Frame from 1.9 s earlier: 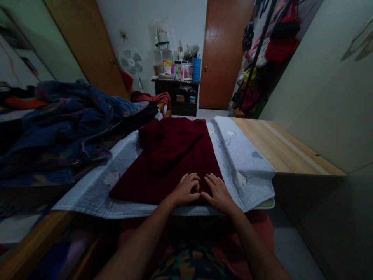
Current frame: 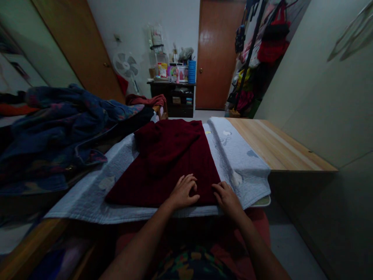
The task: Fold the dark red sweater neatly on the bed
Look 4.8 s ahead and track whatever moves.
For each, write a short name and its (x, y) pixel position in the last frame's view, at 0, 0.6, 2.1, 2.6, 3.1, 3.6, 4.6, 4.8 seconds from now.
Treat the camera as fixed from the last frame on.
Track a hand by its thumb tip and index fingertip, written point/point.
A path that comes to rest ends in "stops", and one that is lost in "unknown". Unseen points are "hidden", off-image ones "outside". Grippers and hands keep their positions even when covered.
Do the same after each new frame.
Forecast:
left hand: (197, 197)/(196, 192) (193, 197)/(196, 192) (193, 190)/(194, 191) (193, 187)/(195, 187) (194, 194)/(195, 192) (198, 195)/(202, 186) (194, 199)/(199, 191) (193, 200)/(200, 191)
right hand: (215, 192)/(211, 186) (223, 196)/(213, 187) (223, 198)/(216, 182) (217, 200)/(217, 180) (219, 199)/(215, 180) (220, 200)/(213, 184) stops

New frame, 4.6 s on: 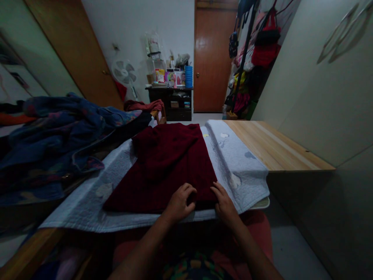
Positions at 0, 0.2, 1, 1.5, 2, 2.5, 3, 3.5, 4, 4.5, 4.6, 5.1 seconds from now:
left hand: (192, 203)/(198, 195) (192, 204)/(198, 195) (196, 207)/(201, 196) (198, 206)/(199, 202) (195, 202)/(197, 197) (196, 206)/(192, 195) (195, 206)/(188, 187) (195, 207)/(188, 186) (190, 210)/(199, 193) (194, 198)/(201, 191) (195, 196)/(202, 186) (195, 193)/(203, 178)
right hand: (220, 205)/(210, 188) (220, 205)/(210, 188) (218, 204)/(210, 190) (215, 198)/(211, 195) (216, 205)/(210, 189) (219, 200)/(213, 188) (218, 203)/(212, 188) stops

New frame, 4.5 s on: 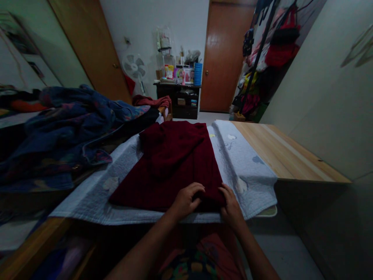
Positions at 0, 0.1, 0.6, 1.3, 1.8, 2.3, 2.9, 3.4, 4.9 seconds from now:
left hand: (199, 200)/(207, 193) (200, 198)/(208, 188) (200, 194)/(210, 181) (195, 203)/(202, 200) (197, 201)/(205, 197) (203, 207)/(206, 198) (200, 206)/(204, 198) (199, 204)/(201, 202) (200, 212)/(203, 198)
right hand: (226, 208)/(217, 189) (225, 207)/(218, 188) (225, 208)/(218, 188) (225, 208)/(217, 190) (225, 209)/(215, 189) (226, 208)/(216, 189) (227, 207)/(220, 190) (226, 206)/(216, 196) (208, 187)/(205, 177)

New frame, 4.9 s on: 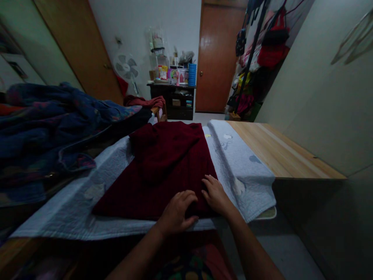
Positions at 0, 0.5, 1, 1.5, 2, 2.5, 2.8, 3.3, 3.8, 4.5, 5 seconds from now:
left hand: (196, 218)/(199, 203) (190, 216)/(200, 205) (195, 213)/(202, 207) (197, 189)/(200, 177) (199, 190)/(199, 177) (199, 190)/(199, 176) (196, 169)/(196, 170) (194, 155)/(195, 149) (194, 156)/(195, 149) (193, 148)/(196, 143) (196, 155)/(193, 147)
right hand: (204, 190)/(201, 180) (205, 191)/(201, 181) (204, 192)/(201, 180) (206, 193)/(202, 181) (202, 162)/(202, 155) (196, 165)/(198, 157) (198, 164)/(198, 157) (199, 164)/(198, 158) (202, 163)/(198, 158) (199, 147)/(198, 143) (199, 140)/(199, 138)

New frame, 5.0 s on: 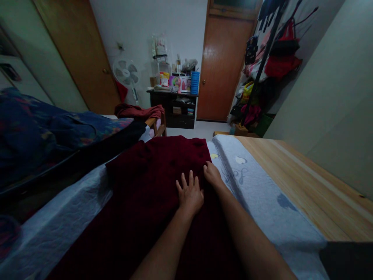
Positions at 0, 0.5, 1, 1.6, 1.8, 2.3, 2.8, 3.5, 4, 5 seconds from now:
dark red sweater: (160, 208) (160, 201) (161, 196) (161, 196) (162, 194) stops
right hand: (205, 165)/(204, 161) (196, 155)/(199, 152) (199, 150)/(200, 149) (196, 150)/(197, 143) (194, 149)/(197, 144) stops

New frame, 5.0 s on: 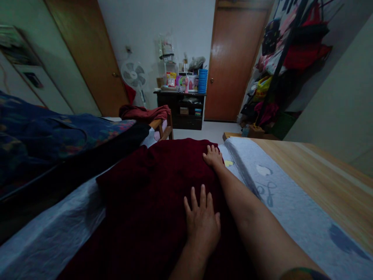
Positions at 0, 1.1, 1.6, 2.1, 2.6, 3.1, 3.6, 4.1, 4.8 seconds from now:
right hand: (204, 153)/(209, 146) (204, 153)/(209, 145) (204, 153)/(209, 145) (204, 153)/(209, 145) (206, 153)/(211, 145) (207, 153)/(209, 151) (205, 155)/(208, 153) (205, 157)/(209, 151) (209, 163)/(214, 156)

